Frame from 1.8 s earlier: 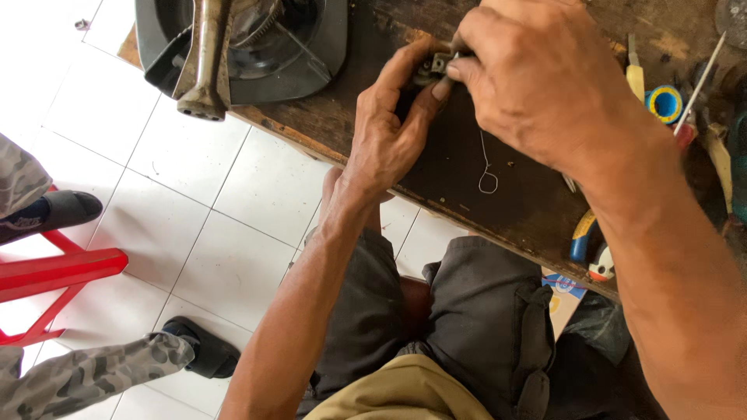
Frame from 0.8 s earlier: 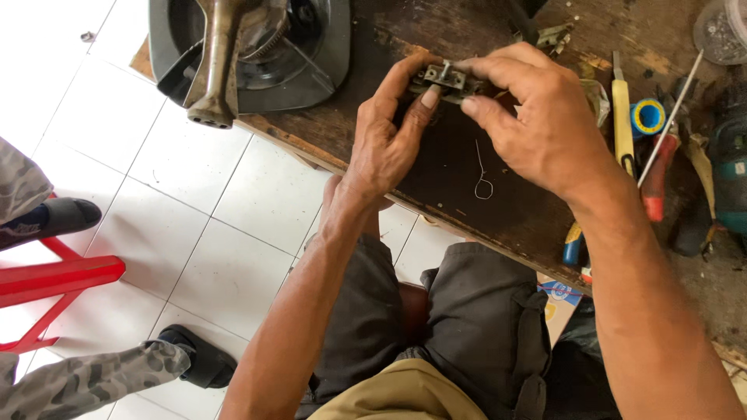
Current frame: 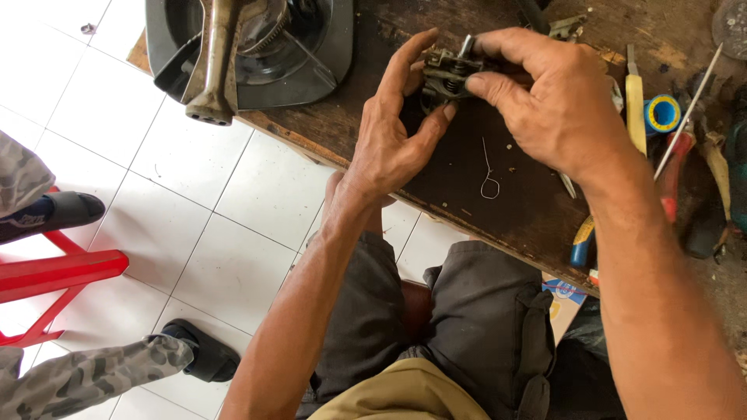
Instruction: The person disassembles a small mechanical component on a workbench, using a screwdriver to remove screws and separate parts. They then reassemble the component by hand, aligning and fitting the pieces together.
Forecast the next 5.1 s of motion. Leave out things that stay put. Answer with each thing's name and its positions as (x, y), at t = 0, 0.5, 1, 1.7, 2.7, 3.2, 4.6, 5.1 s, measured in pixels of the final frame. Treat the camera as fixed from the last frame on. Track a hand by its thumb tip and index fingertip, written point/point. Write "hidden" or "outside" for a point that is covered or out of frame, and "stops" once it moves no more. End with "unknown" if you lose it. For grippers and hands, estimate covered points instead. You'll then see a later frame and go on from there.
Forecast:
gray metal valve body: (440, 92) (446, 92) (450, 98) (446, 118) (445, 118) (453, 119) (449, 110) (453, 115)
metal igniter bracket with shaft: (455, 66) (460, 67) (473, 59) (486, 135) (492, 135) stops
small coil spring: (453, 85) (449, 90) (449, 102) (447, 118) (479, 107) (496, 101) hidden hidden
metal tweezers: (566, 183) (566, 183) (566, 183) (566, 183) hidden hidden (553, 132) (551, 120)
left hand: (449, 109)/(437, 32) (439, 118)/(433, 33) (436, 129)/(433, 28) (437, 145)/(433, 42) (434, 148)/(437, 46) (434, 147)/(437, 41) (438, 130)/(456, 99) (436, 143)/(463, 101)
right hand: (470, 79)/(468, 49) (476, 81)/(475, 48) (485, 83)/(489, 42) (497, 149)/(509, 114) (464, 119)/(464, 116) (513, 97)/(509, 96) (567, 170)/(580, 153) (584, 119)/(593, 100)

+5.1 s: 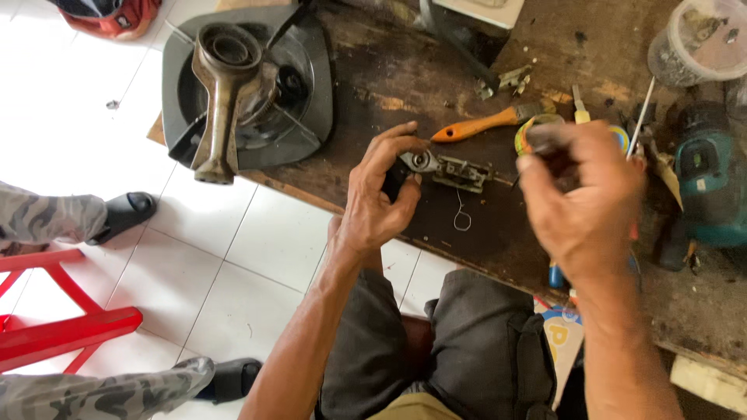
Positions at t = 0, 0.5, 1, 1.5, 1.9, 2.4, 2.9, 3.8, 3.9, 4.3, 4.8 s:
metal tweezers: (502, 158) (483, 147) (524, 185) (529, 170) (531, 139) (617, 188) (511, 138) (476, 179) (451, 160) (485, 127) (462, 147)
left hand: (408, 184)/(425, 148) (411, 178)/(405, 127) (408, 179)/(404, 128) (418, 174)/(404, 113) (416, 175)/(403, 113) (410, 187)/(426, 147) (413, 176)/(415, 130) (407, 184)/(421, 143) stops
right hand: (530, 155)/(533, 139) (478, 157)/(464, 141) (419, 164)/(418, 153) (437, 164)/(438, 153) (431, 156)/(440, 149) (515, 177)/(519, 165) (519, 150)/(498, 147) (466, 187)/(481, 144) (468, 186)/(463, 166) (469, 151)/(475, 158) (430, 157)/(431, 148)

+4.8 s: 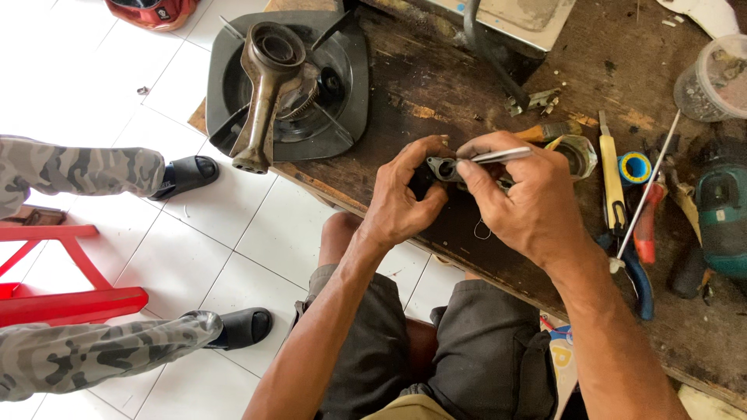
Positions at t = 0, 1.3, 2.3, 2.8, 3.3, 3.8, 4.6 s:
metal tweezers: (495, 156) (502, 194) (504, 183) (523, 196) (504, 198) (513, 211) (534, 195)
left hand: (433, 189)/(448, 147) (434, 190)/(454, 153) (443, 184)/(447, 147) (452, 183)/(457, 152) (452, 183)/(457, 154) (454, 179)/(453, 151) (435, 196)/(433, 165)
right hand: (463, 163)/(465, 155) (471, 187)/(460, 179) (467, 170)/(470, 175) (479, 177)/(482, 178) (467, 177)/(472, 176) (497, 184)/(487, 173) (524, 220)/(544, 203)

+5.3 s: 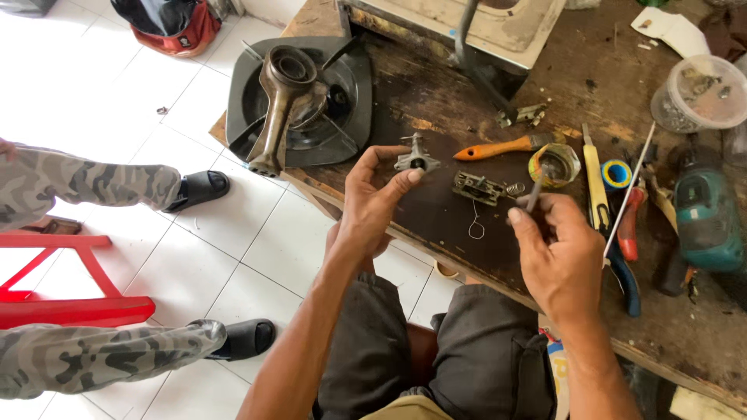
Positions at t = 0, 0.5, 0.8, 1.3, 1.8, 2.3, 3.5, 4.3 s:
gray metal valve body: (417, 160) (400, 154) (407, 165) (432, 177) (425, 173) (427, 180) (412, 162) (401, 161)
metal tweezers: (533, 198) (517, 193) (491, 200) (473, 214) (466, 206) (455, 208) (534, 181) (538, 186)
left hand: (418, 167)/(406, 149) (356, 143)/(393, 145) (378, 152)/(398, 155) (411, 168)/(421, 161) (421, 175)/(422, 164) (420, 179)/(421, 169) (404, 161)/(404, 142) (406, 168)/(400, 144)
right hand: (517, 205)/(521, 204) (515, 200)/(518, 193) (500, 230)/(500, 194) (466, 223)/(460, 204) (477, 222)/(466, 206) (445, 211)/(445, 221) (532, 191)/(529, 186) (537, 204)/(547, 190)

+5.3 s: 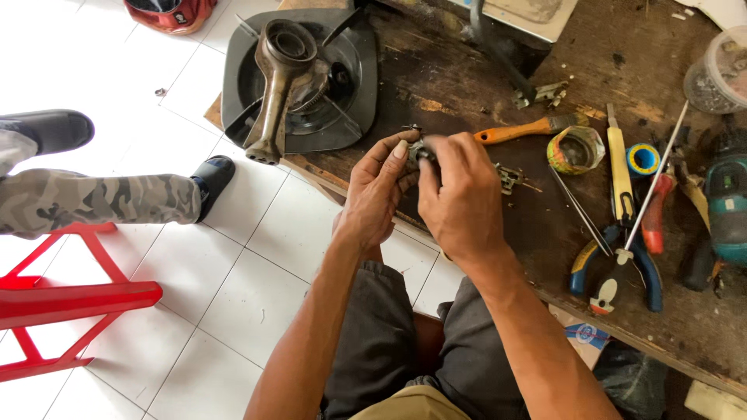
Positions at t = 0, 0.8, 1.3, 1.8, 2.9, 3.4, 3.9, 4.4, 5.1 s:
metal igniter bracket with shaft: (505, 177) (505, 177) (486, 167) (480, 149) (416, 150) (416, 164) (430, 166) (427, 173) (424, 174)
left hand: (402, 146)/(414, 133) (394, 140)/(413, 131) (396, 138)/(413, 129) (397, 139)/(413, 131) (397, 138)/(413, 128) (397, 141)/(414, 132) (420, 158)/(411, 130) (415, 155)/(409, 128) (413, 169)/(403, 129)
right hand: (428, 156)/(424, 143) (508, 164)/(514, 150) (489, 172)/(492, 158) (498, 146)/(491, 143) (416, 165)/(431, 143) (421, 182)/(432, 167) (435, 184)/(452, 165) (426, 190)/(419, 196) (426, 188)/(419, 195)

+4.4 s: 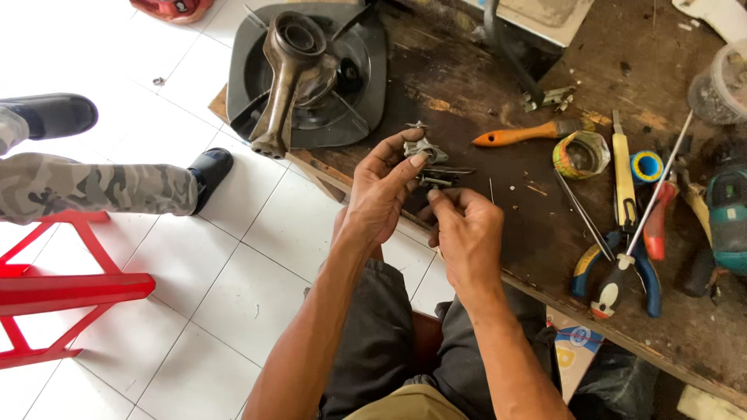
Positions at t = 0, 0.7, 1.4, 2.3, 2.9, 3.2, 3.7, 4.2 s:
metal igniter bracket with shaft: (438, 176) (435, 177) (434, 178) (428, 180) (422, 181) (421, 181) (435, 167) (434, 165)
left hand: (425, 157)/(419, 130) (421, 172)/(412, 131) (415, 166)/(415, 131) (406, 157)/(414, 132) (408, 168)/(418, 139) (405, 166)/(416, 144) (431, 172)/(423, 148) (427, 163)/(420, 139)
right hand: (433, 192)/(426, 198) (433, 191)/(426, 198) (435, 187)/(427, 193) (430, 191)/(420, 195) (429, 193)/(416, 197) (429, 191)/(417, 198) (429, 181)/(420, 196) (444, 175)/(449, 168)

